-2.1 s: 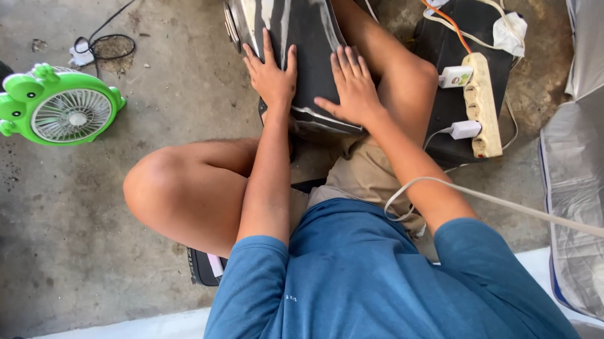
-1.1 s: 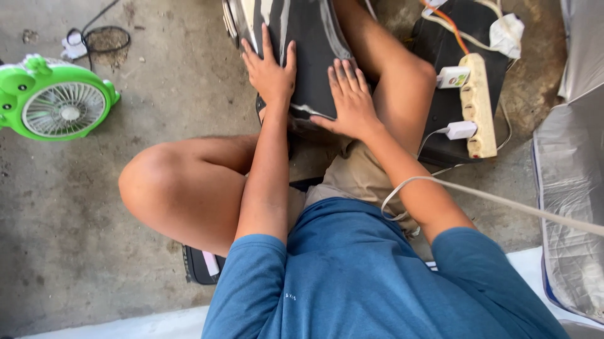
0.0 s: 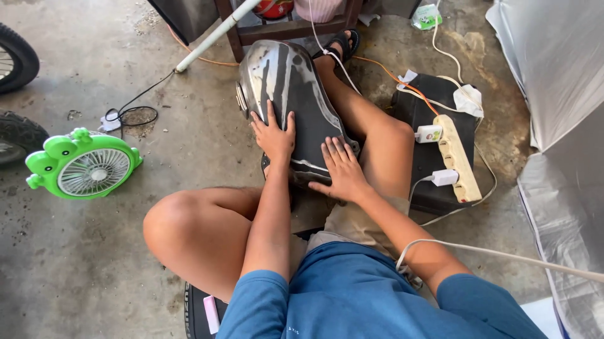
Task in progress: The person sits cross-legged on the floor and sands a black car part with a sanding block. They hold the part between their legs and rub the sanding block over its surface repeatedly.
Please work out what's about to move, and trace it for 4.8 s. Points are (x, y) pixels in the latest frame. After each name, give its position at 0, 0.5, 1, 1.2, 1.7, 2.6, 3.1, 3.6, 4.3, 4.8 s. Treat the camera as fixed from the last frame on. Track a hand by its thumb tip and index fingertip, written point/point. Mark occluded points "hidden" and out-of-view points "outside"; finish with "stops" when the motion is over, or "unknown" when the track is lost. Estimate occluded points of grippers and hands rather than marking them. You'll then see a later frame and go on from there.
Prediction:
brown sandpaper pad: (338, 153) (343, 161) (334, 149) (339, 153) (340, 162) (328, 120) (324, 129) (328, 147) (329, 152) (329, 155)
right hand: (310, 187)/(324, 144) (313, 195)/(328, 152) (307, 183)/(322, 141) (310, 187)/(324, 143) (311, 194)/(325, 150) (300, 149)/(320, 113) (295, 160)/(313, 122) (299, 184)/(316, 138) (292, 162)/(312, 119) (300, 191)/(316, 145)

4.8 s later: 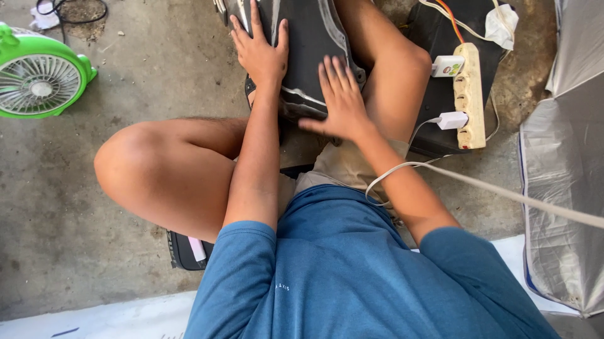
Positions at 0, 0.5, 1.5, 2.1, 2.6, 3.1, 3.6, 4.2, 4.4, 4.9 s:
brown sandpaper pad: (338, 77) (341, 98) (340, 65) (334, 49) (329, 35) (335, 60) (340, 84) (343, 94) (330, 46) (344, 103)
left hand: (284, 22)/(252, 3) (285, 20)/(253, 3) (285, 20)/(252, 4) (283, 21)/outside (284, 22)/(252, 1) (285, 20)/outside (286, 23)/(253, 10) (283, 29)/(256, 17) (284, 27)/(252, 12) (285, 24)/(252, 10)
right hand: (300, 120)/(323, 63) (305, 139)/(326, 82) (302, 111)/(327, 55) (294, 100)/(318, 44) (291, 76)/(315, 24) (295, 90)/(318, 40) (301, 124)/(323, 69) (301, 132)/(326, 80) (287, 86)/(318, 36) (336, 122)/(333, 91)

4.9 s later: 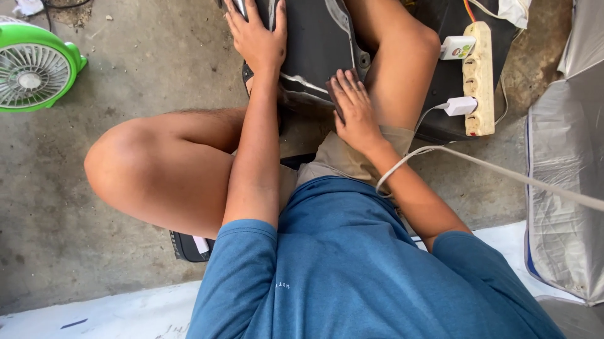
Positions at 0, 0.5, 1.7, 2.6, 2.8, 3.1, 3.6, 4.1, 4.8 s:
brown sandpaper pad: (345, 92) (566, 107) (344, 47) (348, 80) (337, 30) (344, 91) (354, 68) (350, 33) (360, 80)
right hand: (337, 112)/(334, 79) (542, 118)/(553, 99) (303, 84)/(329, 35) (310, 114)/(333, 64) (298, 70)/(325, 16) (309, 128)/(329, 77) (312, 102)/(339, 51) (307, 76)/(336, 23) (321, 112)/(348, 63)

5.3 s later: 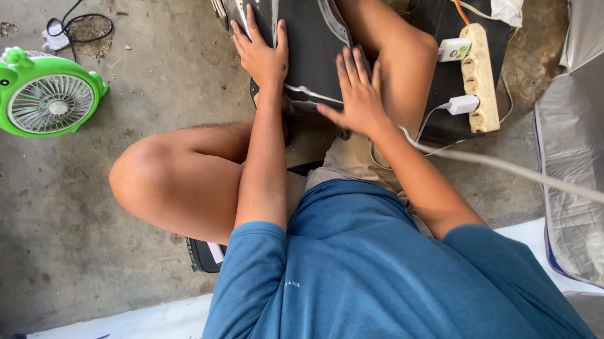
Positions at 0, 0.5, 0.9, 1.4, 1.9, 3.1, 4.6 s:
brown sandpaper pad: (357, 69) (344, 35) (345, 80) (340, 92) (343, 77) (327, 40) (472, 28)
right hand: (319, 107)/(342, 58) (307, 73)/(332, 23) (310, 119)/(328, 67) (307, 134)/(323, 82) (309, 116)/(327, 68) (294, 71)/(313, 28) (475, 54)/(492, 17)

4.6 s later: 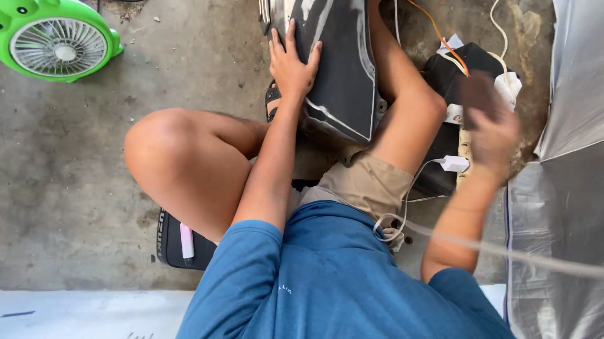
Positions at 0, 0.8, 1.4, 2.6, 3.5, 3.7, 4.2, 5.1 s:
brown sandpaper pad: (478, 98) (350, 117) (348, 91) (359, 81) (368, 104) (366, 74) (371, 77) (372, 109)
left hand: (320, 47)/(290, 23) (312, 47)/(289, 26) (302, 43)/(285, 21) (310, 43)/(290, 22) (312, 46)/(292, 26) stops
right hand: (476, 120)/(496, 94) (320, 147)/(338, 105) (313, 116)/(336, 77) (321, 100)/(347, 65) (333, 121)/(356, 89) (329, 93)/(357, 61) (335, 97)/(358, 67) (334, 134)/(360, 97)

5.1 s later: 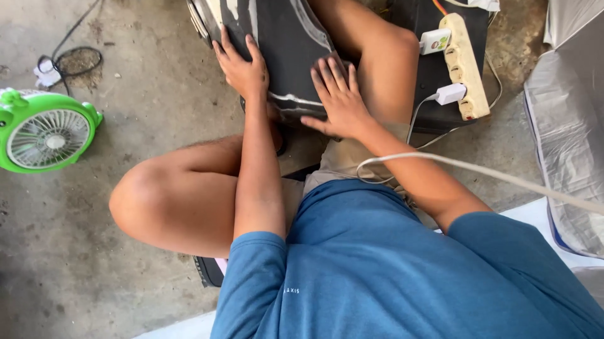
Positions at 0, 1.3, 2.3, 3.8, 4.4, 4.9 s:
brown sandpaper pad: (332, 76) (311, 59) (314, 57) (317, 51) (315, 42) (309, 30)
left hand: (250, 40)/(223, 30) (248, 42)/(234, 22) (249, 39)/(232, 28) (249, 31)/(226, 22) (248, 29)/(226, 19) (248, 27)/(225, 17)
right hand: (303, 117)/(315, 68) (281, 101)/(293, 52) (279, 90)/(296, 43) (285, 88)/(303, 39) (284, 80)/(302, 31) (278, 61)/(295, 18)

